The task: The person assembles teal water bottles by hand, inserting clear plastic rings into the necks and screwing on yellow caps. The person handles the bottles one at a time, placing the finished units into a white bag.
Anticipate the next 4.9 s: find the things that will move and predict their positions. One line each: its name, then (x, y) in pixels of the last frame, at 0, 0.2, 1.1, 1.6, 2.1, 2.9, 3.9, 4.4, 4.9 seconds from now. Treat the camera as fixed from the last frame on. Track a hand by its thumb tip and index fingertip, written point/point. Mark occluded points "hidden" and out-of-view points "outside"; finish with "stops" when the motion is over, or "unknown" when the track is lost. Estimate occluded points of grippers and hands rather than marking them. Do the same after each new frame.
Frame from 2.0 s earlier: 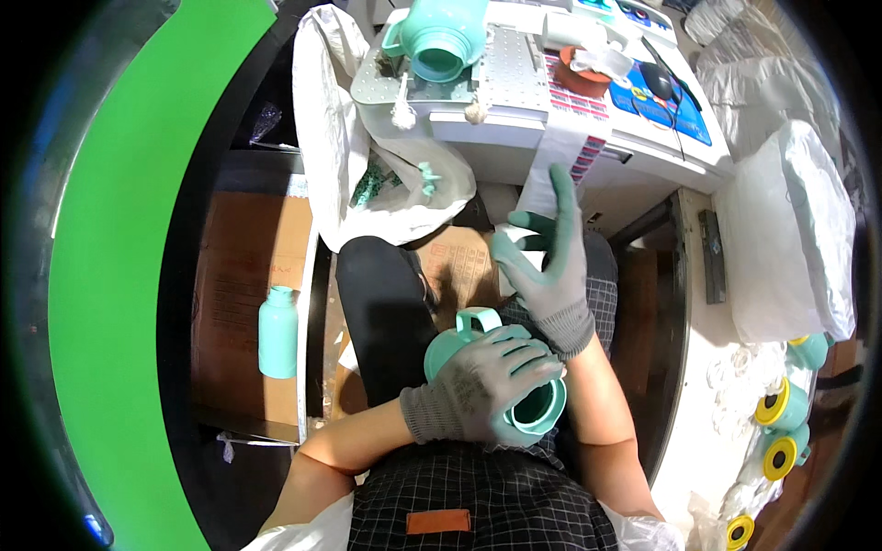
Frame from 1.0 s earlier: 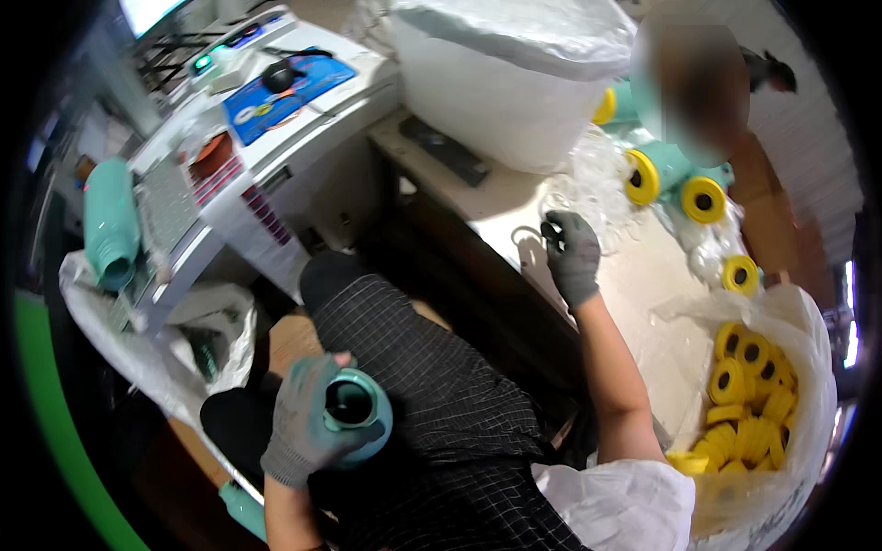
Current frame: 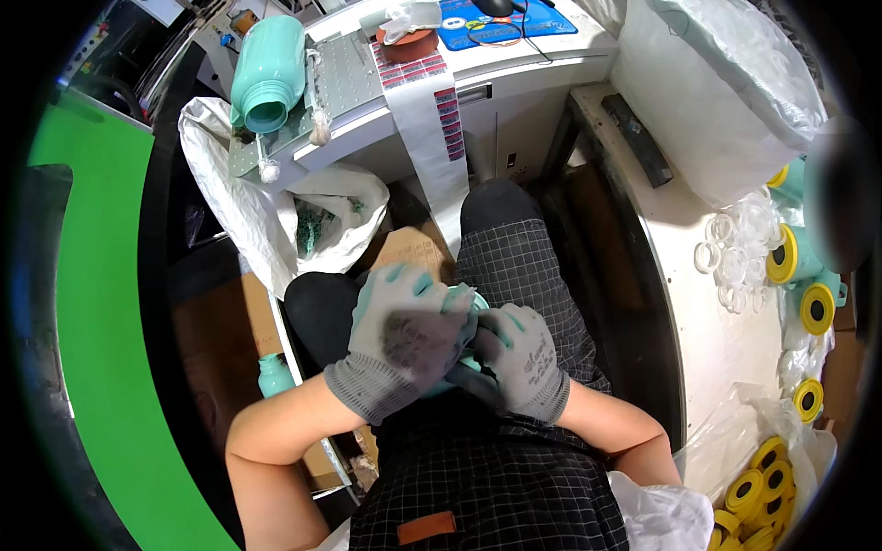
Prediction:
teal bottle with handle: (455, 351) (450, 362) (485, 345) (562, 271) (570, 248) (571, 247) (597, 214) (418, 61) (263, 67)
teal bottle with handle: (269, 72) (269, 72) (269, 72) (269, 72) (269, 72) (269, 72) (269, 72) (230, 293) (361, 355)
red and white sticker: hidden hidden hidden hidden (439, 86) (492, 172) (572, 166) (337, 44) hidden
left hand: (454, 330)/(458, 304) (456, 309)/(456, 292) (515, 298)/(524, 250) (445, 133)/(429, 109) (438, 91)/(422, 80) (481, 179)/(474, 170) (300, 154)/(265, 125) (313, 349)/(245, 301) (387, 350)/(351, 297)
right hand: (453, 373)/(464, 341) (460, 366)/(471, 343) (509, 361)/(536, 345) (656, 331)/(644, 289) (586, 350)/(634, 297) (571, 346)/(631, 299) (614, 318)/(675, 272) (477, 134)/(498, 51) (293, 119)/(260, 94)

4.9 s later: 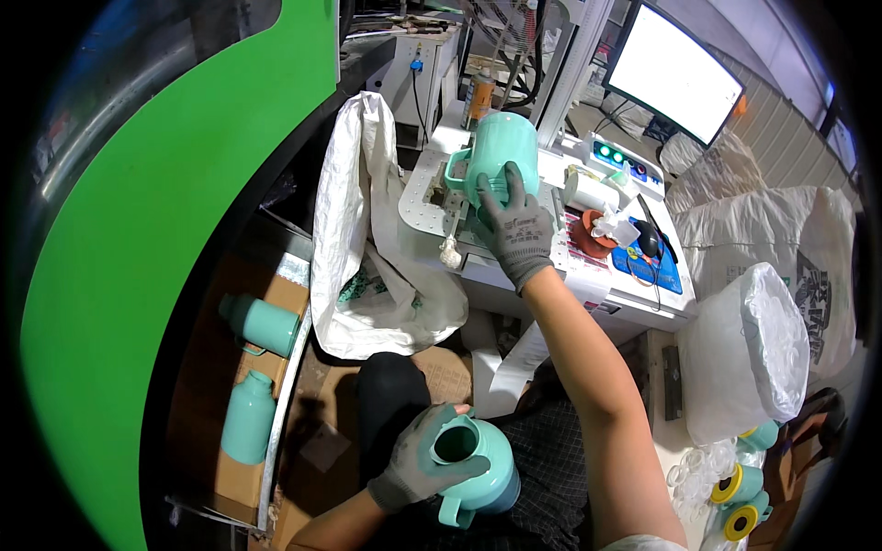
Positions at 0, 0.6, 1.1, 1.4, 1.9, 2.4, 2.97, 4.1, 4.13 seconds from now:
teal bottle with handle: (502, 158) (537, 183) stops
teal bottle with handle: (474, 466) (491, 468) (487, 450) (482, 433) (509, 440) (501, 438) (496, 432) (483, 401) (494, 409)
left hand: (487, 468)/(463, 409) (464, 442)/(463, 391) (510, 402)/(511, 370) (515, 386)/(521, 351) (557, 403)/(564, 373) (548, 401)/(570, 376) (548, 403)/(565, 373) (430, 369)/(448, 363) (435, 376)/(453, 370)
right hand: (482, 220)/(481, 177) (548, 431)/(568, 407) unknown

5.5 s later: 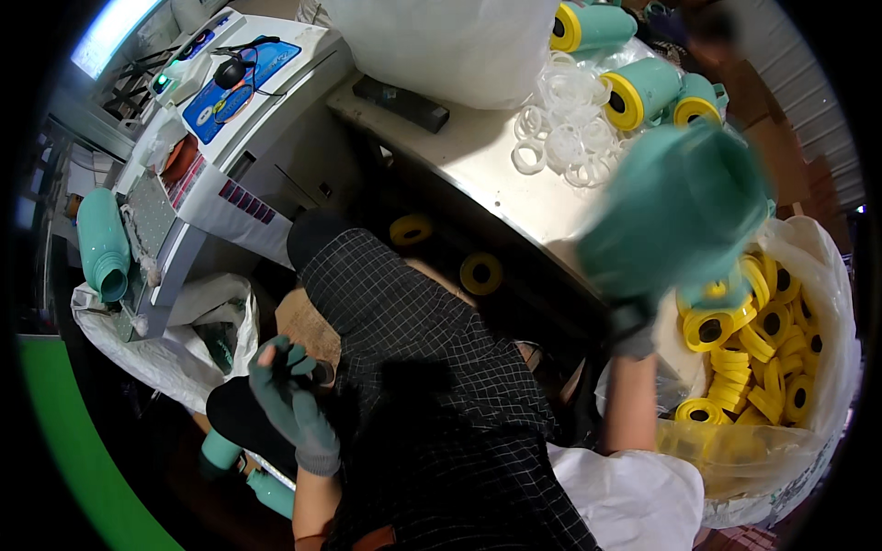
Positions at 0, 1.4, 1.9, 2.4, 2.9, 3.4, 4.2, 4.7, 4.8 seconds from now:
teal bottle with handle: (673, 209) (715, 166) stops
yellow cap: (480, 273) (480, 273) (480, 273) (446, 282) (446, 275) (657, 209) stops
yellow cap: (411, 229) (411, 229) (411, 229) (411, 229) (411, 229) (411, 229) (401, 254) (636, 173) (652, 167)
left hand: (300, 392)/(270, 348) (378, 322)/(378, 318) (387, 314)/(385, 311) (382, 325)/(380, 319) (388, 318)/(381, 312) (387, 320)/(376, 310) (367, 338)/(365, 331) (398, 322)/(388, 307) (391, 327)/(373, 311)
right hand: (635, 258)/(615, 237) (446, 309)/(451, 292) (458, 297)/(468, 280) (428, 295)/(434, 285) (445, 303)/(457, 287) (491, 247)/(497, 223) (404, 279)/(409, 262) (603, 183)/(640, 166) (562, 192)/(594, 168)

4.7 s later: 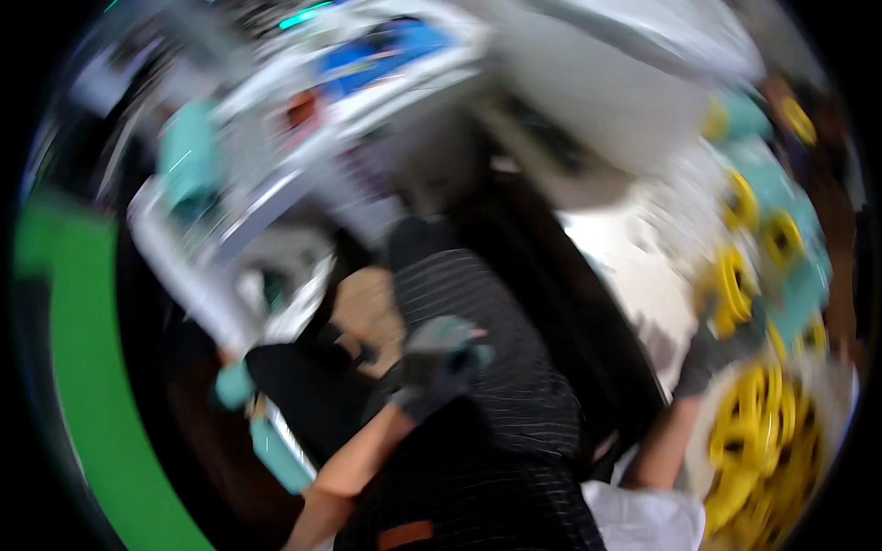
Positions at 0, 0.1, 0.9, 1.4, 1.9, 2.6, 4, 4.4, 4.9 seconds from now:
teal bottle with handle: (281, 453) (281, 453) (339, 417) (394, 379) (420, 403) (409, 389) (399, 384) (390, 381) (402, 374)
clear plastic ring: hidden hidden hidden hidden hidden hidden hidden (671, 271) (612, 265)
left hand: (483, 353)/(479, 336) (475, 356)/(465, 335) (232, 407)/(232, 407) (322, 451)/(313, 432) (453, 444)/(430, 363) (489, 423)/(470, 334) (415, 391)/(395, 337) (410, 400)/(386, 335) (421, 394)/(359, 303)
right hand: (706, 292)/(741, 289) (672, 289)/(707, 280) (434, 385)/(437, 346) (386, 415)/(399, 297) (464, 409)/(441, 371) (491, 412)/(485, 396) (650, 245)/(655, 240) (660, 268)/(673, 263) (606, 291)/(605, 284)

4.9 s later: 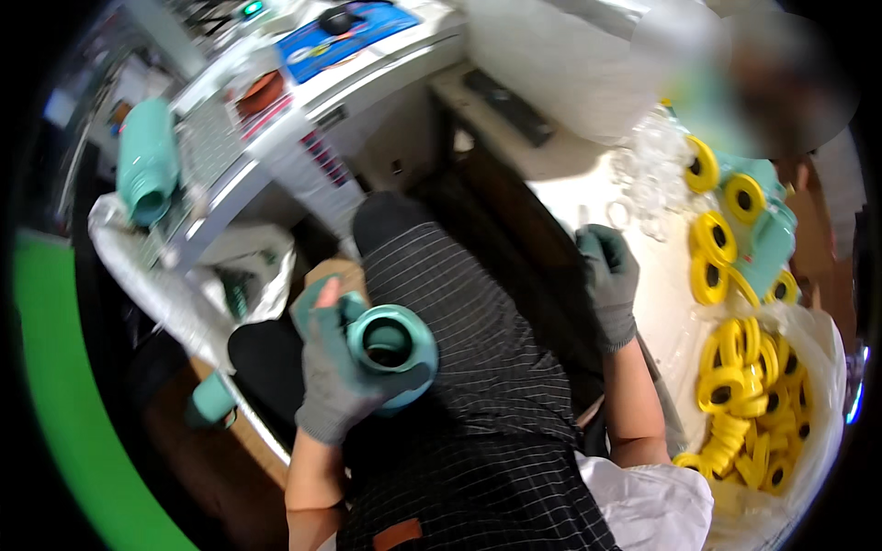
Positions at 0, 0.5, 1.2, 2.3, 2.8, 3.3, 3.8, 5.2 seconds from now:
teal bottle with handle: (387, 354) (374, 357) (377, 379) (381, 348) (381, 348) (381, 348) (378, 348) (354, 117)
clear plastic ring: (584, 220) (365, 324) hidden hidden hidden hidden hidden hidden
red and white sticker: hidden hidden hidden hidden (307, 139) (329, 297) (346, 374) (335, 46)
white strip of stickers: (309, 165) (309, 165) (309, 165) (300, 178) (323, 184) (293, 179) stops
left hand: (411, 371)/(336, 282) (398, 381)/(365, 354) (374, 311)/(365, 302) (302, 208)/(308, 193) (302, 149)/(291, 141) (346, 300)/(335, 293) (371, 384)/(357, 368) (166, 217)/(157, 184)
right hand: (582, 247)/(580, 240) (395, 400)/(377, 355) (395, 367)/(392, 321) (325, 157)/(327, 148) (313, 149)/(308, 149) (443, 204)/(424, 222) (472, 371)/(465, 302) (481, 170)/(488, 101)

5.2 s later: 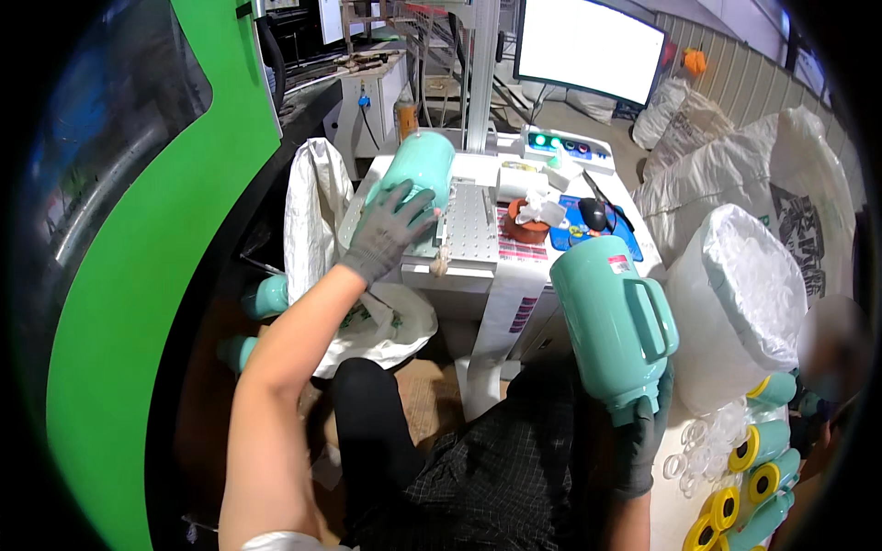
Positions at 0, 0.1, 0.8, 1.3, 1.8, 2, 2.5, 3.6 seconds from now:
teal bottle with handle: (416, 176) (418, 214) (421, 459) (448, 463) (457, 463) (424, 431) (475, 417) (521, 438)
teal bottle with handle: (611, 324) (611, 301) (416, 173) (433, 183) stops
yellow cap: (725, 507) (725, 507) (725, 507) (725, 507) (723, 510) (707, 467) (577, 448) (609, 434)
red and white sticker: hidden hidden hidden hidden hidden (458, 473) (492, 412) (564, 450)
red and white sticker: (620, 263) (607, 241) hidden hidden hidden hidden hidden hidden
left hand: (409, 236)/(433, 212) (415, 275)/(422, 238) (444, 472)/(425, 421) (409, 450)/(402, 396) (431, 430)/(435, 388) (379, 385)/(385, 358) (382, 390)/(399, 391) (409, 409)/(420, 400)
right hand: (649, 400)/(664, 357) (632, 380)/(667, 335) (400, 231)/(395, 183) (518, 420)/(543, 388) (700, 513)/(708, 509) (692, 488)/(700, 491) (564, 459)/(581, 443) (608, 461)/(606, 434)

